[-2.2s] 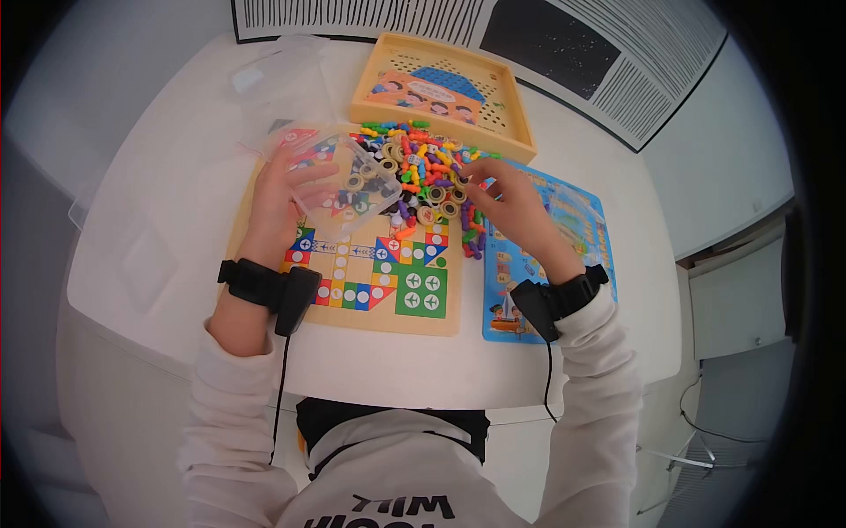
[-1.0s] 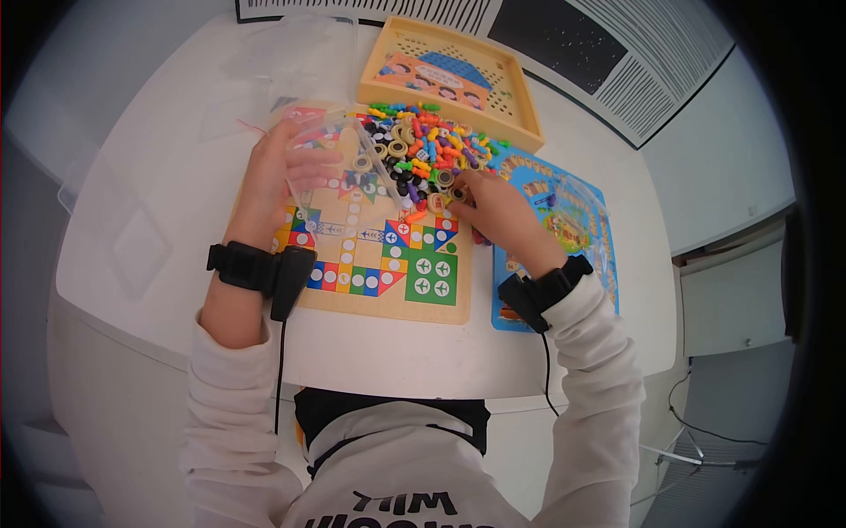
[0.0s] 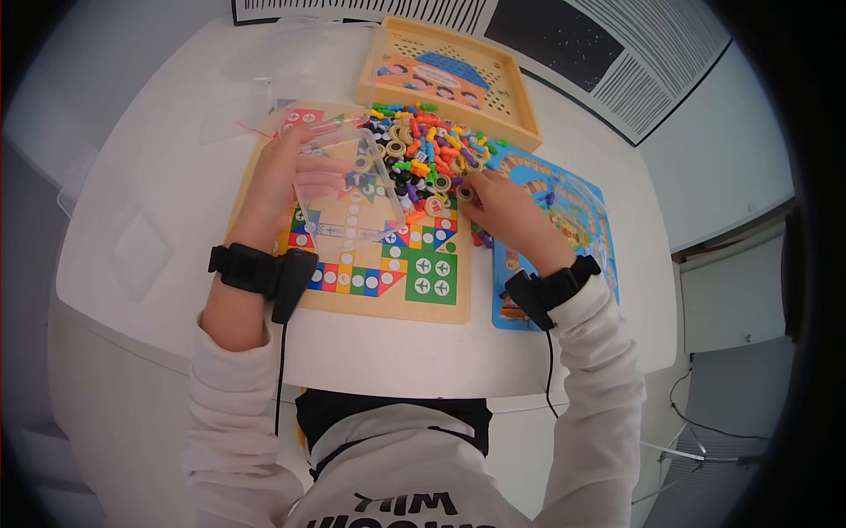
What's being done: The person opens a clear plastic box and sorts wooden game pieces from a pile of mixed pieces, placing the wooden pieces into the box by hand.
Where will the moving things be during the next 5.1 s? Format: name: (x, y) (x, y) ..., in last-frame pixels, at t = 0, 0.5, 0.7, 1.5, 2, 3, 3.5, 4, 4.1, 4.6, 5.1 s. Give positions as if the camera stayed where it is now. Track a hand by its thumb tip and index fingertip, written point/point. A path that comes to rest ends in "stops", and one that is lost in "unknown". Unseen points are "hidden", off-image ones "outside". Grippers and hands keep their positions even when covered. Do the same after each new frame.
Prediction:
clear plastic box with hinged lid: (345, 185) (346, 190) (348, 190) (352, 193) (347, 186) (355, 190) (364, 195) (364, 182) (362, 180) (357, 180) (361, 200)
round wooden piece, red character: (465, 193) (461, 197) (446, 194) (339, 179) (358, 148) (369, 155) (376, 160) (375, 150) (372, 146) (365, 142) (368, 148)
round wooden piece, red character: (436, 205) (436, 205) (436, 205) (436, 205) (436, 205) (440, 194) (331, 169) (321, 166) (315, 163) (311, 161) (319, 171)
left hand: (307, 124)/(331, 131) (309, 125)/(334, 130) (311, 126)/(336, 131) (317, 130)/(343, 132) (304, 127)/(330, 132) (315, 129)/(340, 131) (325, 130)/(352, 139) (337, 152)/(354, 139) (320, 145)/(345, 137) (309, 129)/(336, 138) (318, 133)/(340, 138)
right hand: (469, 202)/(471, 190) (466, 205)/(465, 189) (463, 203)/(460, 189) (350, 174)/(347, 163) (427, 171)/(428, 163) (446, 206)/(437, 189) (387, 159)/(392, 150) (431, 171)/(432, 166) (415, 161)/(413, 154) (401, 143)/(404, 142) (353, 162)/(355, 152)

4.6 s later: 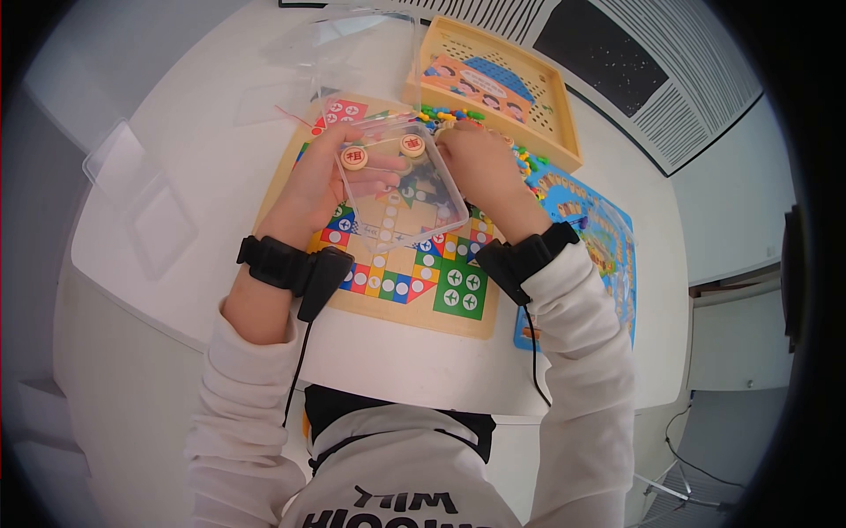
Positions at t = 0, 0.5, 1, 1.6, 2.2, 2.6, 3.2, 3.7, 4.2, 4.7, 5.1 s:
clear plastic box with hinged lid: (400, 183) (401, 205) (401, 193) (383, 165) (392, 180) (396, 187) (394, 182) (404, 200) (401, 193) stops
round wooden piece, red character: (412, 145) (415, 152) (418, 159) (387, 128) (403, 144) hidden hidden hidden hidden hidden hidden
round wooden piece, red character: (354, 157) (361, 168) (358, 163) (332, 149) (347, 156) (352, 160) (349, 158) (366, 171) (357, 165) stops
round wooden piece, red character: hidden (393, 183) (389, 159) (359, 136) (375, 149) (383, 155) (377, 150) (394, 171) hidden hidden hidden
round wooden piece, red character: hidden hidden hidden hidden (434, 138) (413, 146) (406, 141) (413, 149) stops
round wooden piece, black character: hidden hidden hidden hidden (485, 203) (486, 205) (488, 206) (411, 165) (393, 154) stops
left hand: (357, 125)/(382, 136) (366, 130)/(386, 138) (368, 129)/(395, 143) (327, 108)/(361, 119) (340, 111)/(368, 124) (354, 117)/(382, 134) (348, 114)/(370, 126) (375, 123)/(397, 141) (367, 124)/(388, 137) (354, 122)/(373, 134) (359, 123)/(380, 134)
right hand: (446, 150)/(449, 149) (400, 166)/(403, 156) (429, 150)/(437, 140) (421, 161)/(419, 156) (439, 135)/(438, 132) (422, 142)/(422, 133) (479, 210)/(486, 203) (419, 160)/(416, 143) (478, 126)/(479, 123) (457, 148)/(465, 135) (456, 178)/(464, 160)

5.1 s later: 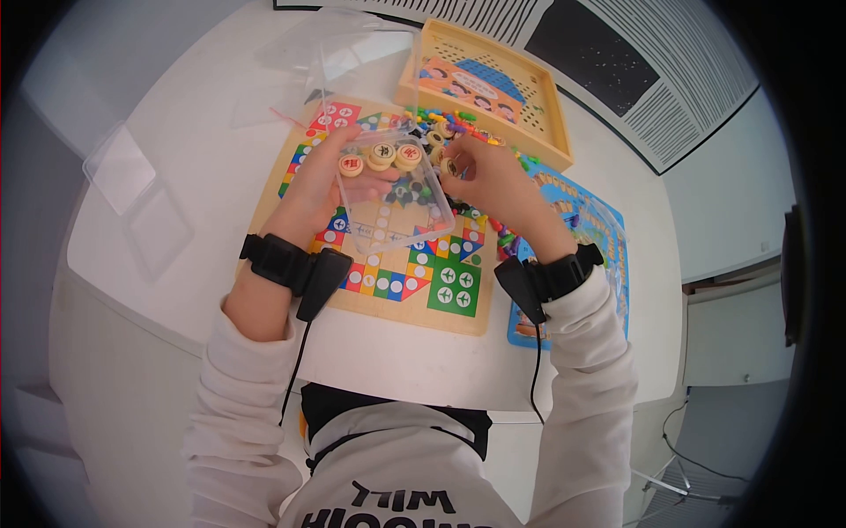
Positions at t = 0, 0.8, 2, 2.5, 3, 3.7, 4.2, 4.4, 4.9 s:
clear plastic box with hinged lid: (394, 190) (398, 194) (388, 179) (349, 147) (373, 165) (377, 168) (367, 158) (371, 164) (376, 174)
round wooden piece, red character: (408, 154) hidden (400, 144) (341, 111) (373, 127) (377, 130) (363, 121) (369, 123) (376, 129)
round wooden piece, black character: (382, 152) hidden (373, 144) (317, 123) (347, 133) (352, 136) (338, 129) (344, 130) (356, 141)
round wooden piece, black character: (449, 166) (361, 166) (347, 154) (297, 138) (323, 144) (325, 146) (315, 142) (320, 143) (333, 148)
round wooden piece, red character: hidden hidden (406, 168) (359, 127) (386, 146) (389, 150) (379, 137) (383, 142) (389, 149)
round wooden piece, black character: hidden hidden hidden hidden (423, 109) (367, 158) (356, 148) (360, 152) (366, 157)
round wooden piece, red character: hidden hidden hidden hidden hidden (433, 138) (412, 124) (404, 119) (342, 171)
left hand: (353, 124)/(374, 135) (356, 119)/(385, 139) (336, 110)/(370, 131) (269, 108)/(320, 113) (304, 107)/(351, 122) (311, 111)/(349, 121) (295, 108)/(337, 119) (299, 106)/(337, 116) (319, 110)/(362, 118)
right hand: (448, 177)/(456, 160) (381, 159)/(385, 144) (419, 168)/(426, 169) (398, 169)/(401, 156) (431, 110)/(434, 106) (434, 91)/(430, 91) (441, 136)/(442, 132) (409, 107)/(411, 98) (360, 171)/(365, 165)

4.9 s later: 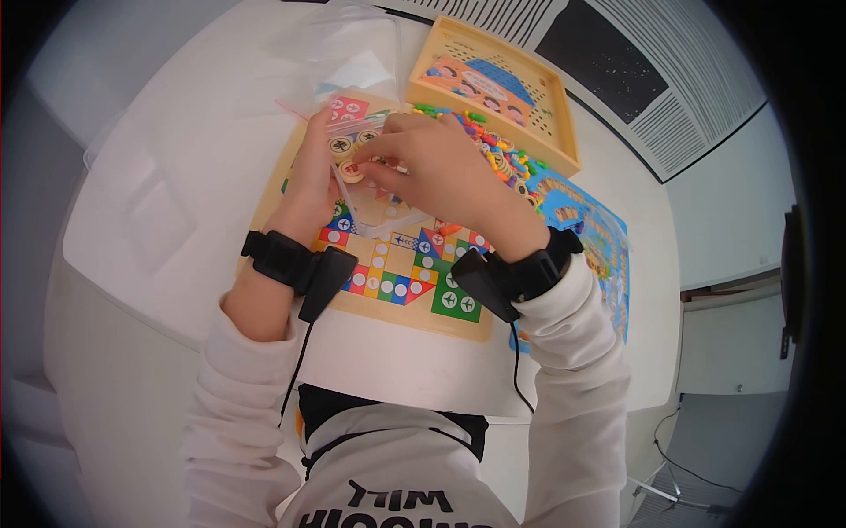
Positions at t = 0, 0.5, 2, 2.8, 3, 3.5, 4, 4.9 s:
round wooden piece, red character: (386, 127) (392, 134) (393, 136) stops
round wooden piece, red character: (398, 149) (403, 156) (405, 158) (407, 160) (408, 161) (408, 163) (409, 162) hidden
round wooden piece, red character: hidden (452, 131) hidden (451, 126) (431, 136) (381, 163) stops
round wooden piece, red character: hidden hidden hidden hidden hidden hidden (436, 128) (411, 155)
right hand: (369, 171)/(374, 165) (469, 145)/(478, 141) (450, 135)/(463, 133) (453, 119)/(452, 104) (395, 154)/(400, 144) (449, 127)/(457, 123) (447, 125)/(448, 119) (510, 163)/(512, 159)

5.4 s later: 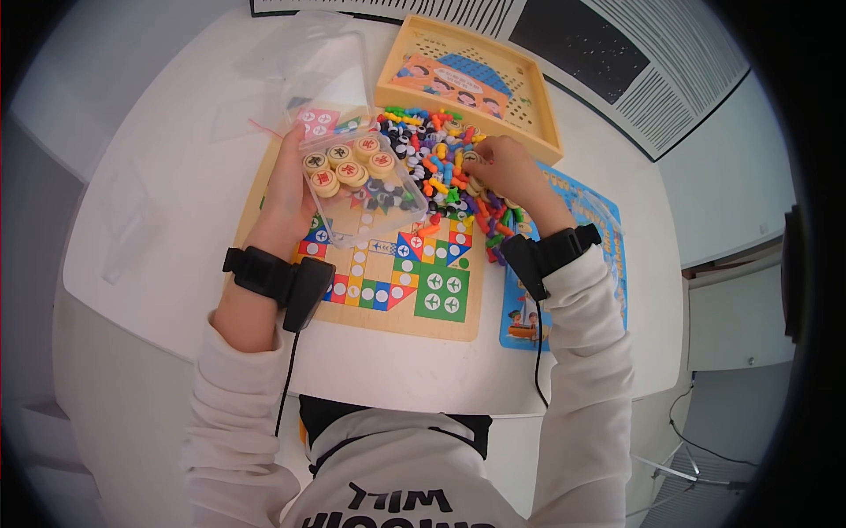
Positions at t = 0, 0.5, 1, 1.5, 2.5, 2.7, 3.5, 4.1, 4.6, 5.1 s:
round wooden piece, black character: (472, 160) (436, 142) (372, 196) (379, 195) (388, 188) stops
round wooden piece, black character: hidden hidden hidden hidden hidden hidden hidden hidden (482, 170) (458, 168)
right hand: (468, 163)/(479, 152) (430, 151)/(435, 141) (387, 206)/(397, 196) (402, 185)/(401, 174) (422, 185)/(401, 170) (418, 183)/(406, 175) (396, 180)/(399, 173) (375, 207)/(377, 196) (486, 170)/(488, 161) (462, 168)/(454, 156)

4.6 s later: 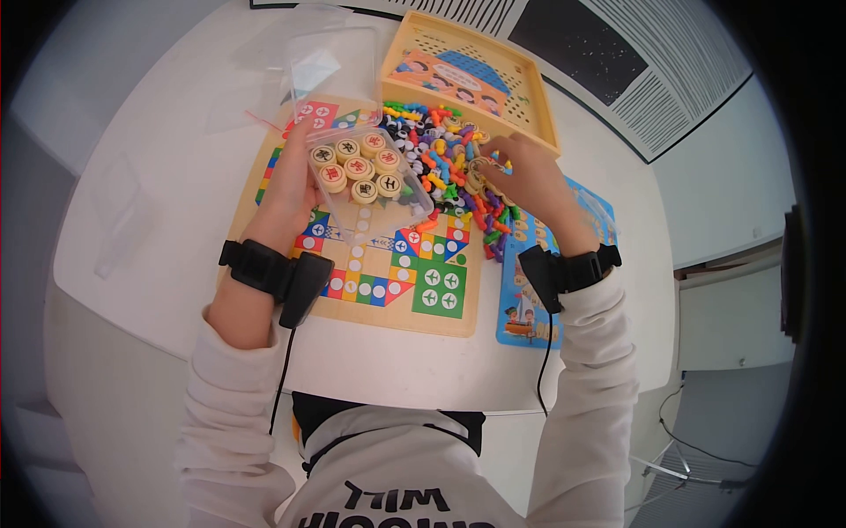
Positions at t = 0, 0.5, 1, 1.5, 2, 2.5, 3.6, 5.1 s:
round wooden piece, black character: (481, 166) (459, 164) (431, 170) (406, 176) (406, 176) (406, 176) (403, 185) hidden
round wooden piece, black character: hidden hidden hidden hidden (501, 188) (439, 189) (354, 210) (354, 207)
right hand: (485, 167)/(488, 158) (464, 164)/(455, 152) (390, 181)/(388, 166) (446, 154)/(446, 139) (505, 207)/(508, 191) (447, 184)/(442, 169) (413, 196)/(411, 177) (355, 231)/(349, 200)

